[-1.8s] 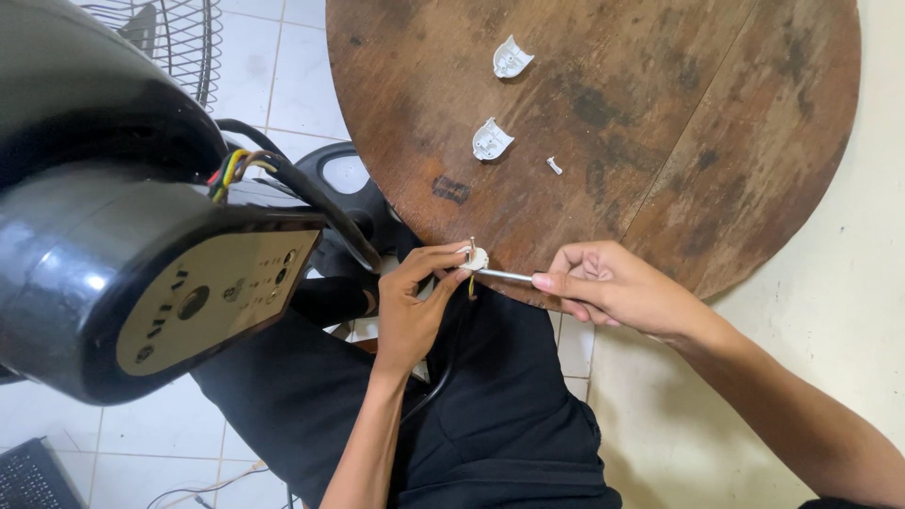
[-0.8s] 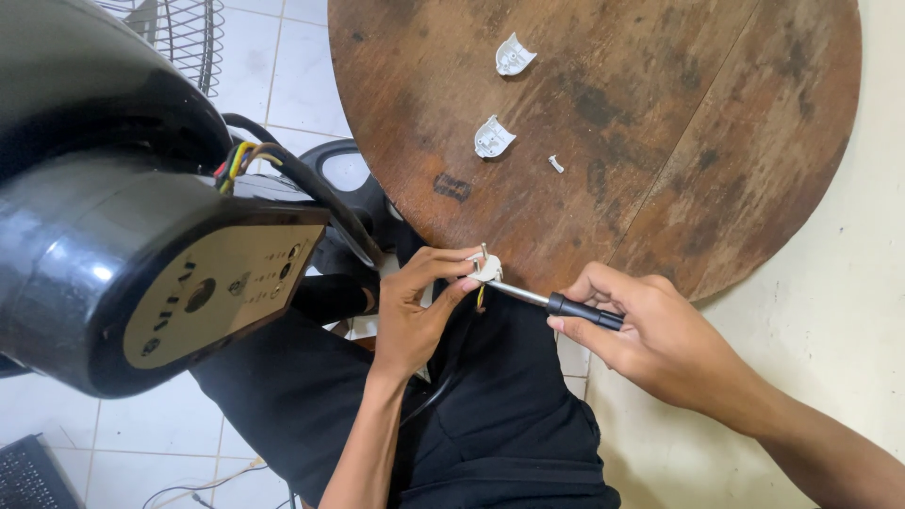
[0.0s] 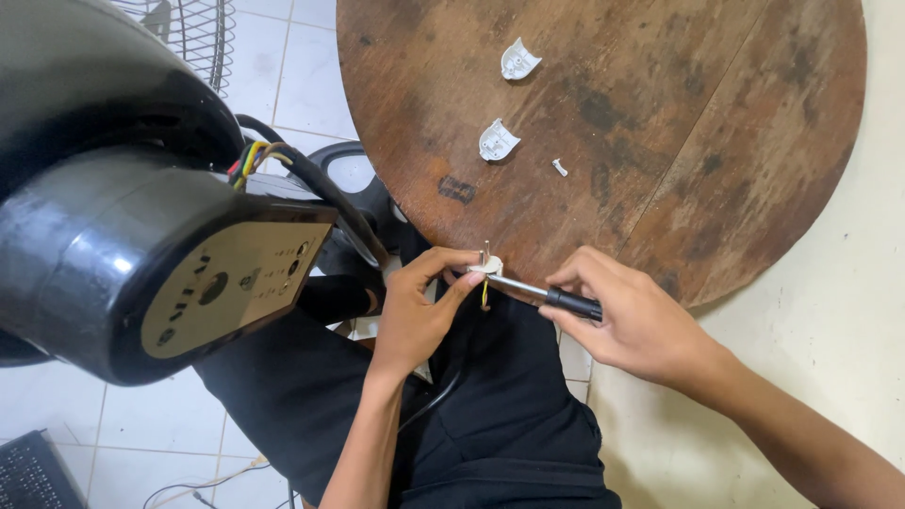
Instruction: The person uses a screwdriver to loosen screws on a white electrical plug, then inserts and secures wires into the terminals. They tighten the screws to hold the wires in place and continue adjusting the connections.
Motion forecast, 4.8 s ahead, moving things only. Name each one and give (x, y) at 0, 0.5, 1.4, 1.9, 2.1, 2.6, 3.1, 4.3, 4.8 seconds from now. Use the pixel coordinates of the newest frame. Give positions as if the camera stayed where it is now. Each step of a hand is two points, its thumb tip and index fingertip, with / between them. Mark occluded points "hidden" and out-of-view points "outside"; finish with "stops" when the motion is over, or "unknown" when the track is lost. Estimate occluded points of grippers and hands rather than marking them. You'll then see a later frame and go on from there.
right hand: (553, 316)/(558, 294) (556, 321)/(565, 300) (554, 315)/(564, 304) (557, 321)/(571, 311) (553, 309)/(559, 307) (553, 304)/(556, 305) (551, 295)/(562, 299) (555, 295)/(557, 298) (550, 306)/(557, 299)

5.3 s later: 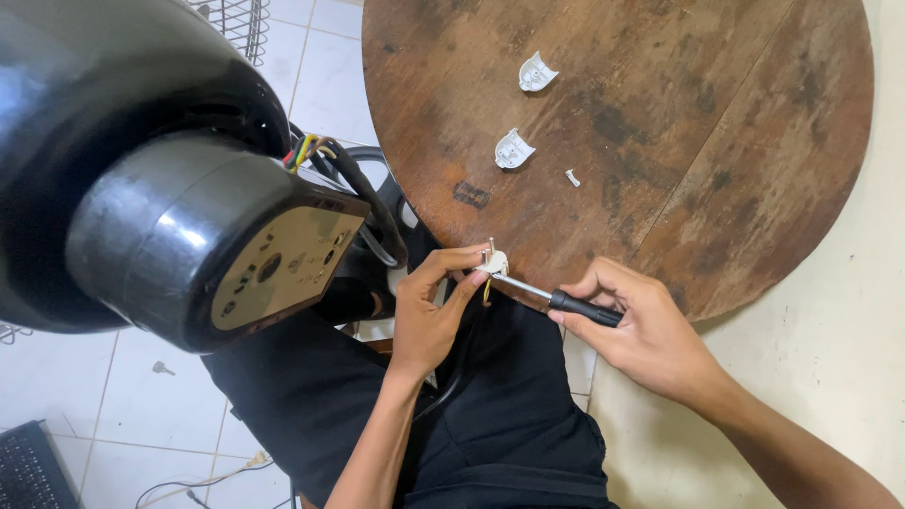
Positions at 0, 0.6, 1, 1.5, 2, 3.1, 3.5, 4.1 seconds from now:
white electrical plug core with wires: (495, 263) (493, 264) (497, 269) (495, 269) (487, 265) (506, 274) (508, 275) (515, 279)
black-handled screwdriver: (557, 300) (551, 304) (555, 310) (554, 313) (548, 316) (572, 331) (572, 332) (581, 324)
left hand: (483, 275)/(485, 259) (482, 276)/(484, 259) (485, 283)/(490, 261) (482, 281)/(485, 263) (472, 277)/(475, 257) (491, 289)/(496, 266) (493, 289)/(498, 267) (501, 295)/(502, 278)
right hand: (561, 319)/(572, 306) (547, 323)/(555, 307) (558, 318)/(558, 321) (552, 334)/(564, 311) (551, 334)/(539, 323) (569, 361)/(577, 327) (569, 361)/(578, 330) (576, 344)/(591, 319)

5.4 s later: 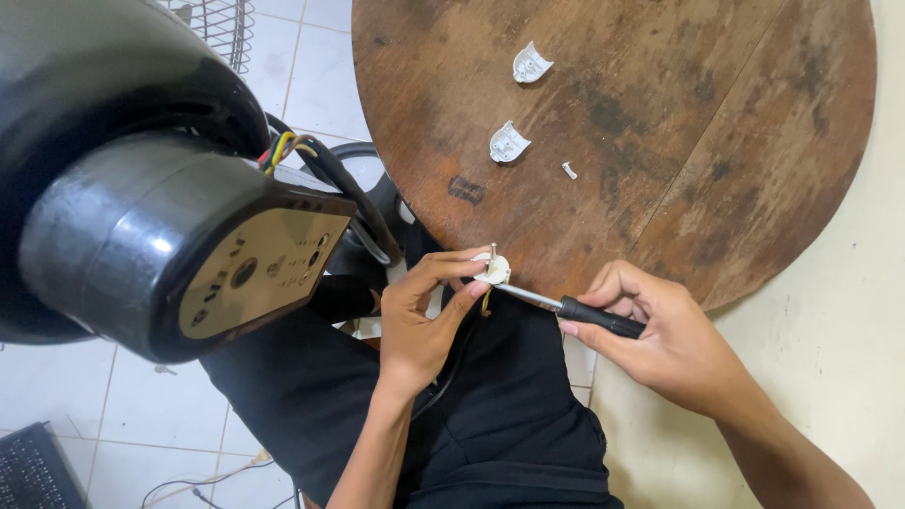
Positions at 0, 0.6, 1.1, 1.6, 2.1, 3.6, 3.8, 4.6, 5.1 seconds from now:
black-handled screwdriver: (567, 307) (566, 306) (565, 307) (563, 301) (558, 300) (546, 310) (548, 309) (543, 323) (541, 325)
right hand: (573, 329)/(584, 313) (572, 327)/(584, 316) (568, 328)/(584, 317) (566, 321)/(581, 304) (562, 319)/(581, 296) (546, 330)/(561, 318) (548, 329)/(563, 322) (546, 323)/(544, 333) (536, 342)/(541, 331)

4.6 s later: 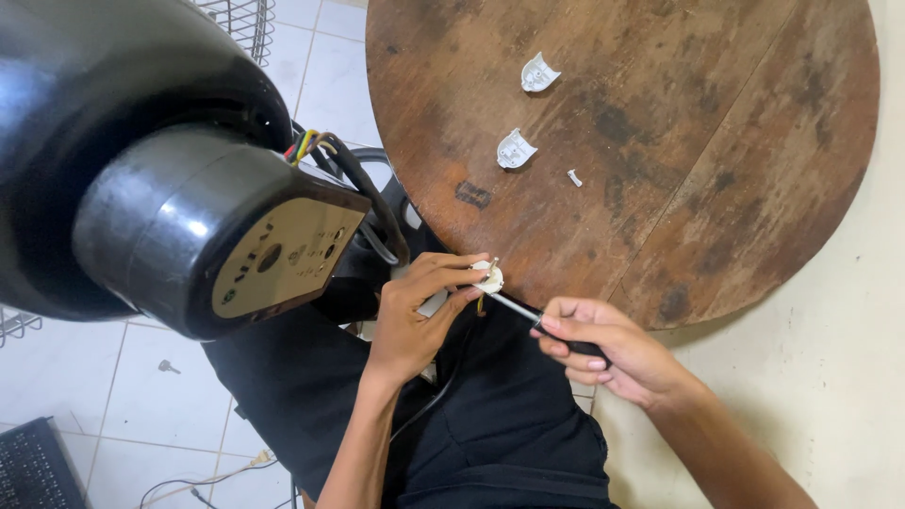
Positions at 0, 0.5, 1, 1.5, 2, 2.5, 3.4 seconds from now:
right hand: (549, 322)/(546, 332) (539, 342)/(544, 330) (532, 335)/(546, 319) (544, 329)/(539, 331) (546, 326)/(550, 322) (548, 335)/(555, 323) (557, 325)/(559, 329)

